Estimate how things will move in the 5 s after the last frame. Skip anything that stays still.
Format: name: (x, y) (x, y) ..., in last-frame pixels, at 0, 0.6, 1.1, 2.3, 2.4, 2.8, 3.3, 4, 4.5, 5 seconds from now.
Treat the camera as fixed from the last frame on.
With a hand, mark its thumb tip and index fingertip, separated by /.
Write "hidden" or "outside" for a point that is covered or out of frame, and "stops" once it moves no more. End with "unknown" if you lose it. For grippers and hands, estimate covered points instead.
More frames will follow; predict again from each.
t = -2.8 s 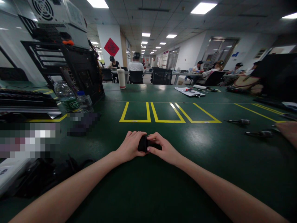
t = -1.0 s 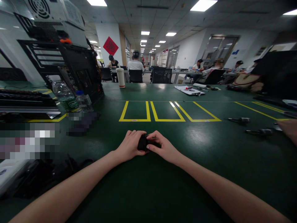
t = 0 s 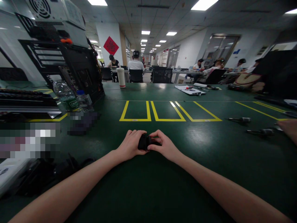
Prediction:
left hand: (149, 151)/(149, 134) (148, 151)/(148, 134) (149, 152)/(148, 133) (144, 153)/(146, 135) stops
right hand: (149, 148)/(150, 138) (147, 146)/(147, 138) (149, 146)/(147, 139) (148, 148)/(145, 140) stops

